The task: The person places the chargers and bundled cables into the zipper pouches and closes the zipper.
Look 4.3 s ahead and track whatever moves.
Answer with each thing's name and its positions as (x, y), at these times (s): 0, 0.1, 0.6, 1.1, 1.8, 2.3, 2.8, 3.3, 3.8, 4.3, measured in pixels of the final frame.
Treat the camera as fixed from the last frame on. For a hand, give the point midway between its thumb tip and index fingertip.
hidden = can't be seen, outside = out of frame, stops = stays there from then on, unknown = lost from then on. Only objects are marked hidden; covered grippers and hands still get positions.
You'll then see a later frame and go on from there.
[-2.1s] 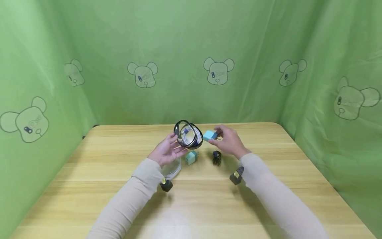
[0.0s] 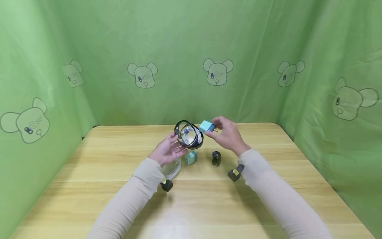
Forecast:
light blue charger plug: (207, 127) (207, 127) (205, 129) (204, 130) (202, 132) (200, 133) (199, 133) (198, 135) stops
right hand: (218, 128) (218, 128) (217, 130) (215, 132) (213, 133) (212, 134) (212, 134) (210, 135) stops

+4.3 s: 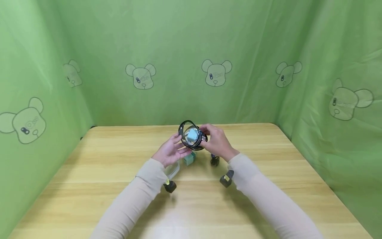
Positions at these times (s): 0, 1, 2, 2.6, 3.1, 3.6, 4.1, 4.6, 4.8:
clear oval zipper pouch with black trim: (193, 135) (193, 135) (193, 135) (191, 134) (187, 132) stops
light blue charger plug: (194, 135) (193, 135) (193, 135) (191, 134) (187, 131) stops
right hand: (207, 135) (207, 136) (206, 135) (207, 135) (209, 134) (207, 138) (203, 141) stops

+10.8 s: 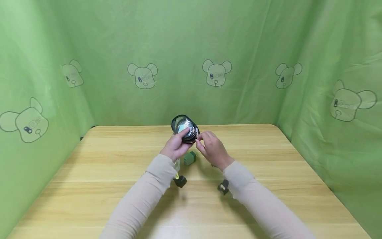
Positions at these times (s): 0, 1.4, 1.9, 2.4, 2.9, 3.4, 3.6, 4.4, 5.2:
right hand: (207, 140) (210, 138) (210, 137) (208, 139) (207, 138) (209, 138) (210, 138) (212, 135) (214, 135)

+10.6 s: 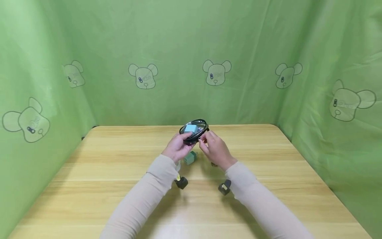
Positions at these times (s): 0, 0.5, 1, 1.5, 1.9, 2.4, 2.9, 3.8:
left hand: (201, 130) (198, 131) (198, 131) (197, 132) (197, 131) (197, 128) stops

